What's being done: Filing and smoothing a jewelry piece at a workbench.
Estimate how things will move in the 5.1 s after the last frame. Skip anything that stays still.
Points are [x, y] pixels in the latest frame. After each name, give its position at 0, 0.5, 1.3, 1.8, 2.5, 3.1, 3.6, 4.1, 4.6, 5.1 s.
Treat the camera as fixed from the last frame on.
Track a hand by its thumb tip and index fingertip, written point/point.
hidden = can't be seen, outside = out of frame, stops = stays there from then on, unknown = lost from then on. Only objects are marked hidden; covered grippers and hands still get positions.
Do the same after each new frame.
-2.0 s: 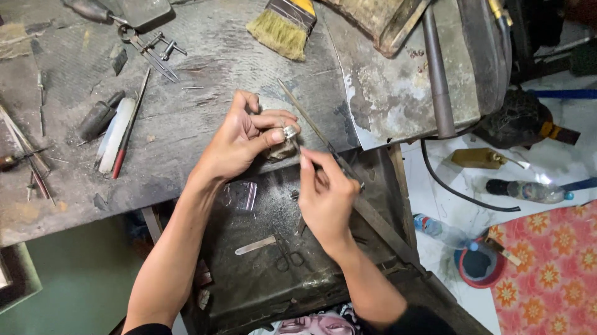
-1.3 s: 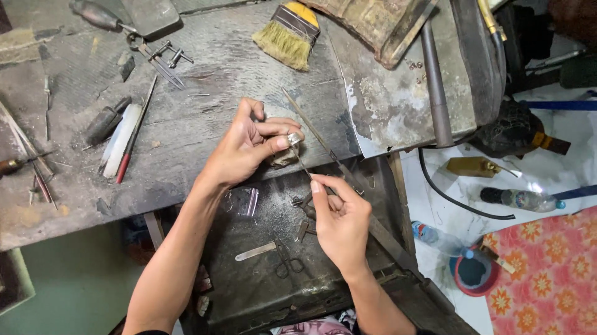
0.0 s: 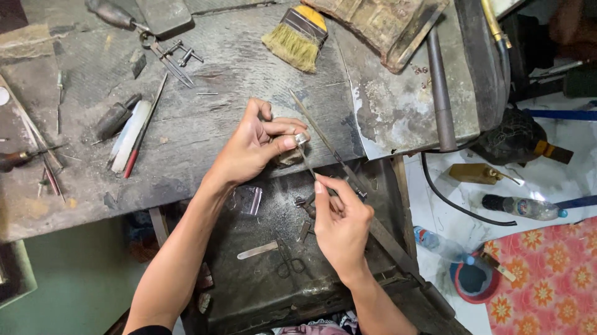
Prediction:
thin metal needle file: [312, 171] [310, 165] [309, 171] [310, 168] [313, 166] [300, 149] [303, 146] [304, 145] stops
left hand: [292, 143]/[268, 119] [294, 144]/[270, 120] [291, 144]/[268, 121] [291, 140]/[267, 119] [294, 139]/[271, 120] [292, 141]/[300, 133] [295, 141]/[300, 131] [296, 141]/[300, 130] [294, 138]/[300, 127] [290, 140]/[269, 103]
right hand: [320, 187]/[313, 178] [318, 179]/[309, 172] [318, 188]/[309, 181] [318, 182]/[308, 174] [320, 182]/[312, 175] [309, 159]/[299, 152] [309, 158]/[300, 149] [312, 159]/[303, 148] [307, 154]/[300, 146] [307, 152]/[300, 145]

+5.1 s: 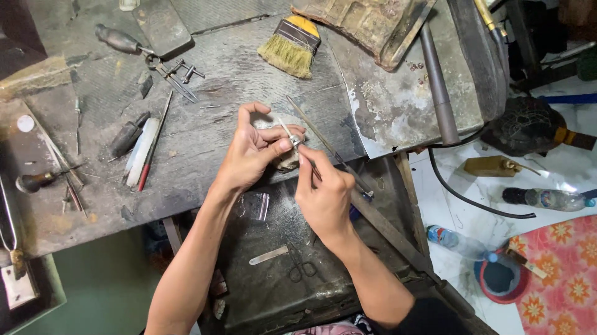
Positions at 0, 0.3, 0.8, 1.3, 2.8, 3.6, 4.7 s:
thin metal needle file: [298, 146] [307, 167] [300, 151] [309, 168] [312, 178] [312, 176] [309, 167]
left hand: [289, 145]/[267, 112] [290, 146]/[267, 115] [288, 144]/[267, 116] [294, 153]/[296, 147] [292, 157]/[290, 152] [296, 152]/[297, 147] [292, 155]/[268, 113]
right hand: [303, 156]/[296, 149] [316, 178]/[306, 172] [307, 164]/[299, 157] [315, 186]/[312, 174] [320, 197]/[316, 187] [326, 191]/[314, 182] [316, 178]/[308, 170]

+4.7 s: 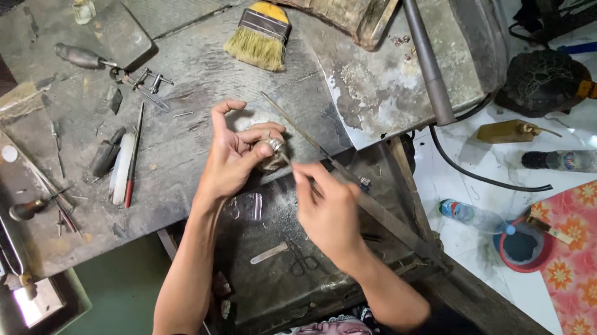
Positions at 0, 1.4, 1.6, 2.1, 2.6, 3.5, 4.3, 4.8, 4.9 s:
thin metal needle file: [289, 162] [286, 161] [287, 164] [288, 163] [279, 150] [295, 172] [290, 162] [279, 149] [288, 167]
left hand: [271, 150]/[241, 106] [270, 146]/[242, 112] [270, 146]/[240, 113] [271, 145]/[243, 115] [271, 145]/[244, 114] [271, 145]/[244, 118] [270, 147]/[245, 121] stops
right hand: [299, 174]/[288, 166] [297, 172]/[286, 167] [297, 176]/[285, 171] [296, 173]/[286, 170] [287, 161]/[278, 157] [305, 185]/[294, 179] [298, 171]/[287, 163] [290, 161]/[282, 151] [297, 180]/[286, 173]

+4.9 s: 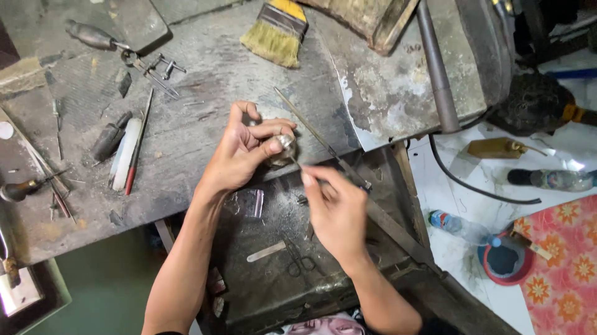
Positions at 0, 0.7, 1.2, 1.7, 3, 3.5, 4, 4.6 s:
small silver ring: [285, 141] [285, 140] [285, 138] [285, 139] [254, 117] [237, 115] [238, 124] [247, 126]
thin metal needle file: [299, 166] [294, 154] [302, 171] [298, 157] outside hidden hidden [309, 185]
left hand: [280, 145]/[256, 120] [278, 144]/[255, 121] [278, 143]/[253, 121] [278, 141]/[253, 122] [239, 112]/[248, 122] [232, 123]/[239, 116] [225, 123]/[241, 126] [241, 132]/[254, 127]
right hand: [307, 179]/[297, 171] [299, 165]/[291, 157] [311, 185]/[305, 175] [306, 164]/[297, 161] outside unknown

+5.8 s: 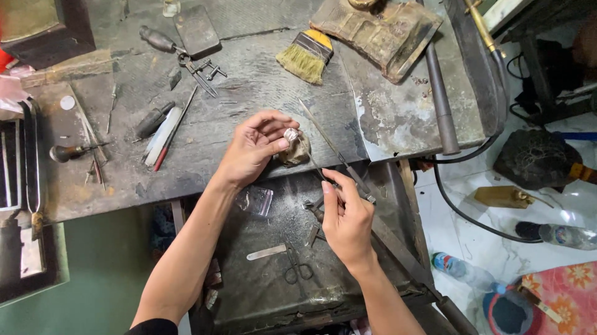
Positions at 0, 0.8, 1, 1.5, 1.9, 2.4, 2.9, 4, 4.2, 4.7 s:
small silver ring: [291, 135] [301, 142] stops
thin metal needle file: [320, 171] [311, 166] [304, 149] [302, 145] [303, 145] [308, 159] [315, 171] [308, 155] [312, 157] [305, 145]
left hand: [289, 142]/[283, 119] [295, 146]/[291, 114] [295, 148]/[284, 120] [295, 146]/[280, 123] [297, 143]/[280, 124] [298, 144]/[280, 125] [296, 147]/[273, 131] [297, 145]/[277, 131] stops
right hand: [327, 185]/[320, 174] [321, 189]/[315, 169] [314, 172]/[306, 152] [311, 169]/[305, 146] [315, 166]/[303, 151] [318, 178]/[307, 165] [318, 184]/[317, 170] [318, 170]/[309, 161] [320, 169]/[311, 161] [315, 160]/[306, 152]

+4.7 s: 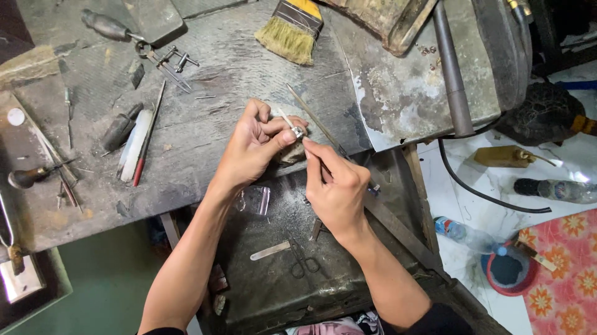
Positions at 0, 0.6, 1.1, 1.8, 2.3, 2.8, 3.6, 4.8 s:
thin metal needle file: [302, 138] [320, 163] [315, 152] [317, 161] [317, 155] [307, 132] [305, 136] [304, 139]
right hand: [315, 154]/[304, 147] [332, 174]/[320, 166] [325, 165]/[314, 161] [329, 173]/[318, 164] [324, 164]/[312, 157] [317, 147]/[306, 141] [315, 151]/[307, 144] [314, 152]/[305, 146]

